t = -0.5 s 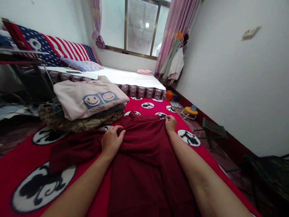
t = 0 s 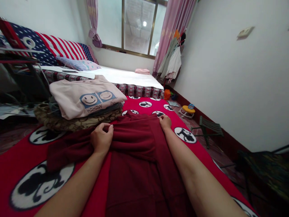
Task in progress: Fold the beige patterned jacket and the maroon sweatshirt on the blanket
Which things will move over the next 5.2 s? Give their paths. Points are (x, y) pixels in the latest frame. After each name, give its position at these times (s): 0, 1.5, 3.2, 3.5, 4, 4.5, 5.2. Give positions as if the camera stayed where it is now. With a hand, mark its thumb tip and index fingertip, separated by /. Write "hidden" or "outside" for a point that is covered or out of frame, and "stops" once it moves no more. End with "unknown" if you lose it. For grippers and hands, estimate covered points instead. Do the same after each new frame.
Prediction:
maroon zip-neck sweatshirt: (138, 157) (143, 163) (136, 161) (143, 162) stops
left hand: (111, 126)/(111, 127) (136, 149)/(139, 148) (55, 77)/(60, 93) (146, 94)/(153, 103) (131, 156)/(136, 152) (120, 159)/(124, 157) (148, 150)/(143, 131)
right hand: (160, 118)/(159, 118) (157, 165)/(158, 169) (159, 129)/(151, 128) (179, 127)/(162, 122) (169, 127)/(166, 126) (175, 128)/(170, 125) (180, 130)/(174, 127)

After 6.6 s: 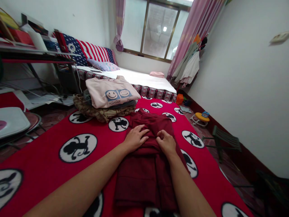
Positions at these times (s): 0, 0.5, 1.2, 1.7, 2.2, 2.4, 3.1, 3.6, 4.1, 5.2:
maroon zip-neck sweatshirt: (149, 156) (153, 152) (154, 150) (154, 157) (153, 155) (153, 155) (157, 131) (153, 125) (152, 122) (149, 112)
left hand: (148, 137)/(149, 131) (148, 137)/(149, 130) (148, 138)/(149, 131) (149, 137)/(149, 131) (129, 145)/(140, 141) (114, 165)/(131, 158) (130, 120)/(131, 122) (149, 127)/(147, 121) (148, 125)/(150, 121) (129, 113)/(132, 111)
right hand: (158, 138)/(157, 136) (173, 124)/(173, 122) (170, 119)/(169, 118) (175, 132)/(172, 126) (184, 175)/(179, 160) (182, 177)/(177, 163) (184, 137)/(179, 134) (159, 127)/(160, 122) (151, 127)/(151, 120) (152, 114)/(153, 112)

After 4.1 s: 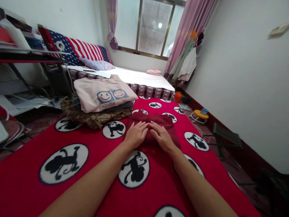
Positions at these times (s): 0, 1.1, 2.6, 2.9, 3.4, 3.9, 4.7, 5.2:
maroon zip-neck sweatshirt: (151, 125) (148, 114) (164, 146) (164, 145) (166, 147) (162, 146) (165, 145) (168, 145)
left hand: (147, 129)/(149, 124) (125, 117)/(128, 114) (161, 161)/(160, 153) (167, 161)/(167, 146) (161, 140)/(156, 129) (148, 134)/(147, 125) (147, 133)/(146, 123) (150, 134)/(152, 126)
right hand: (151, 131)/(150, 123) (152, 117)/(152, 115) (190, 142)/(193, 136) (178, 135)/(182, 129) (189, 137)/(191, 134) (176, 141)/(189, 134) (184, 139)/(193, 128) (187, 138)/(190, 132)

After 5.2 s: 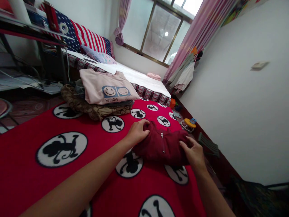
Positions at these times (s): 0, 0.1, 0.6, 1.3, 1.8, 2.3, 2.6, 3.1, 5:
maroon zip-neck sweatshirt: (162, 145) (161, 144) (160, 138) (157, 136) (178, 126) (161, 108) (163, 110) stops
left hand: (148, 132)/(150, 125) (154, 135)/(158, 128) (161, 131)/(161, 131) (169, 197)/(166, 171) (134, 127)/(137, 127) (137, 128)/(140, 130) (137, 129)/(140, 130) (138, 128)/(140, 130) (141, 141)/(140, 133)
right hand: (179, 140)/(181, 136) (170, 141)/(173, 134) (154, 148)/(160, 141) (154, 142)/(162, 139) (177, 119)/(180, 120) (164, 106)/(172, 104) (157, 113)/(161, 107) (165, 113)/(168, 109) (161, 140)/(159, 137)

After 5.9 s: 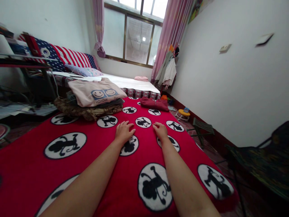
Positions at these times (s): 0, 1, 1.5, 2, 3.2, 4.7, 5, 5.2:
pale pink smiley-print sweatshirt: (97, 92) (101, 91) (102, 91) (134, 134) (120, 139) (127, 138) (126, 127) (149, 151)
right hand: (153, 126)/(152, 125) (153, 125)/(151, 125) (153, 125)/(151, 126) (158, 119)/(155, 124) (115, 141)/(118, 128) (122, 160)/(118, 159) (168, 100)/(164, 102) (164, 112)/(161, 111)

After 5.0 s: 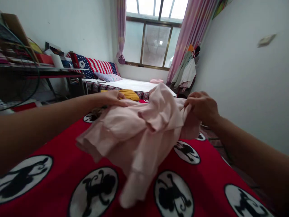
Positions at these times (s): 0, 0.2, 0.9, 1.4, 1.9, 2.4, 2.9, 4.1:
pale pink smiley-print sweatshirt: (142, 130) (165, 157) (167, 159) (166, 158) (161, 155) (160, 155) (147, 148) (141, 145)
left hand: (126, 106)/(125, 107) (127, 125)/(125, 124) (147, 139)/(147, 128) (108, 107)/(111, 108) (136, 122)/(138, 115) (139, 117)/(136, 121) (130, 108)/(135, 99) (90, 155)/(94, 160)
right hand: (187, 106)/(184, 107) (182, 117)/(179, 116) (205, 125)/(204, 129) (224, 139)/(227, 133) (182, 123)/(188, 114) (179, 125)/(181, 126) (180, 120)/(181, 110) (211, 158)/(211, 160)

